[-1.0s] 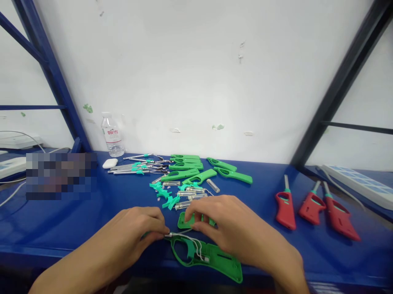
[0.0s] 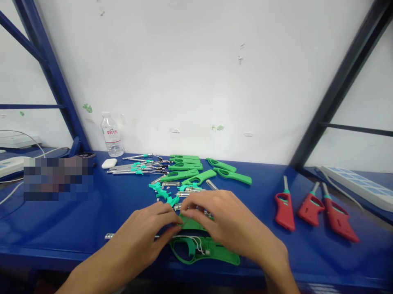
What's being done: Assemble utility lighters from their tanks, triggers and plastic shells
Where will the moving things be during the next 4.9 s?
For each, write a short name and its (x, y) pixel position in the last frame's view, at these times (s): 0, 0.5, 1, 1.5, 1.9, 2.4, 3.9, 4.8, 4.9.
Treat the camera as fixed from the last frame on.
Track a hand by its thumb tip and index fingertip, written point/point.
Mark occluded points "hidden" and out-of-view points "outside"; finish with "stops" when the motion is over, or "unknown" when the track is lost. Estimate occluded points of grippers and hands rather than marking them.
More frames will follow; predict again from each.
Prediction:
clear lighter gas tank: hidden (194, 211) (195, 212) (200, 196) (205, 191) (204, 196) (216, 198) (209, 191) (206, 192)
left hand: (177, 225)/(184, 227) (156, 211)/(159, 210) (159, 208)/(161, 212) (160, 205)/(162, 209) (160, 203)/(162, 208) (161, 202)/(162, 208) (162, 204)/(164, 211) (173, 211)/(183, 210) (176, 214)/(185, 212)
right hand: (188, 209)/(184, 215) (203, 206)/(199, 212) (202, 214)/(203, 215) (208, 202)/(207, 203) (210, 196)/(204, 195) (214, 205)/(203, 204) (217, 211)/(216, 209) (191, 197)/(202, 201) (185, 197)/(201, 203)

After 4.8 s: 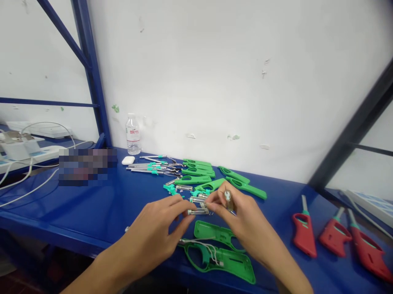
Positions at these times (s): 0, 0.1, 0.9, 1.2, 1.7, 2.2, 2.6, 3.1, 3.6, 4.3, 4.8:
clear lighter gas tank: (228, 199) (227, 200) (236, 200) (229, 201) (222, 192) (206, 201) (206, 221) hidden hidden (208, 231) (208, 233)
left hand: (191, 214)/(199, 214) (194, 217)/(202, 217) (202, 202)/(200, 215) (200, 198)/(199, 202) (189, 187)/(184, 199) (191, 203)/(190, 213) (198, 218)/(194, 232) (190, 239)/(186, 251) (194, 236)/(189, 248) (206, 239)/(200, 249) (207, 239)/(200, 247)
right hand: (209, 202)/(220, 208) (205, 202)/(221, 210) (198, 196)/(229, 213) (197, 191)/(221, 211) (210, 191)/(216, 209) (203, 197)/(208, 224) (199, 201)/(211, 235) (200, 217)/(221, 233) (201, 213)/(221, 232) (198, 204)/(219, 229) (197, 206)/(216, 233)

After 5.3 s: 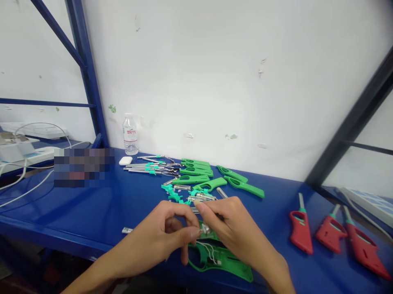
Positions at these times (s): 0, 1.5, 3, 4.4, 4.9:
clear lighter gas tank: (205, 229) (204, 212) (214, 235) (213, 240) (212, 230)
left hand: (208, 231)/(197, 238) (203, 210)/(195, 229) (186, 240)/(198, 248) (192, 240)/(200, 246) (190, 240)/(203, 248)
right hand: (195, 204)/(215, 228) (199, 206)/(204, 225) (213, 247)/(220, 256) (216, 247)/(222, 256) (211, 249)/(210, 240)

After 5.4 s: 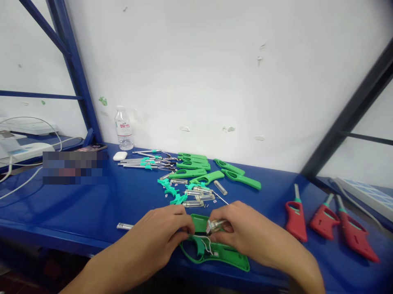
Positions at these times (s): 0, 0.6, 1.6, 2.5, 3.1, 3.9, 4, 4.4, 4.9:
left hand: (185, 231)/(192, 240) (184, 231)/(194, 244) (204, 228)/(210, 233) (204, 227)/(210, 234) (202, 227)/(207, 237) (203, 228)/(209, 239) (203, 228)/(209, 238) (202, 228)/(209, 238) (201, 231)/(207, 242)
right hand: (214, 237)/(221, 242) (214, 240)/(218, 244) (215, 212)/(225, 230) (212, 218)/(226, 235) (208, 223)/(223, 238) (208, 238)/(218, 240) (208, 237)/(218, 240) (209, 239)/(216, 237) (209, 238)/(218, 240)

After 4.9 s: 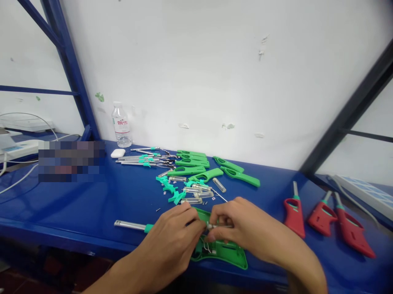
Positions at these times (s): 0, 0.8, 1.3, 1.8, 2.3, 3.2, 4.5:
left hand: (199, 228)/(206, 239) (203, 223)/(207, 233) (202, 224)/(206, 234) (203, 225)/(207, 235) (199, 222)/(204, 231) (200, 223)/(205, 233) (201, 224)/(205, 235)
right hand: (207, 235)/(216, 237) (212, 231)/(210, 237) (210, 231)/(212, 239) (210, 229)/(214, 240) (211, 228)/(214, 235) (210, 228)/(211, 237) (208, 229)/(213, 238)

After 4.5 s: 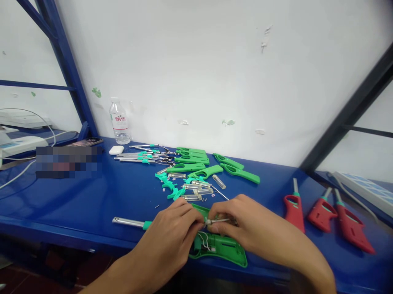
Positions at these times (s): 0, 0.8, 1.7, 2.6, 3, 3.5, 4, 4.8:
clear lighter gas tank: (218, 220) (218, 222) (216, 232) (219, 237) (212, 236) (215, 235) stops
left hand: (200, 220)/(204, 231) (203, 252)/(207, 230) (202, 248)/(205, 240) (199, 248)/(204, 239) (199, 245)/(204, 246) (198, 245)/(208, 246) (198, 249)/(210, 248) (182, 227)/(188, 244)
right hand: (207, 226)/(212, 234) (210, 225)/(212, 226) (214, 231)/(212, 233) (223, 237)/(212, 238) (226, 240)/(209, 246) (227, 241)/(207, 239) (225, 243)/(214, 244) (226, 241)/(218, 247)

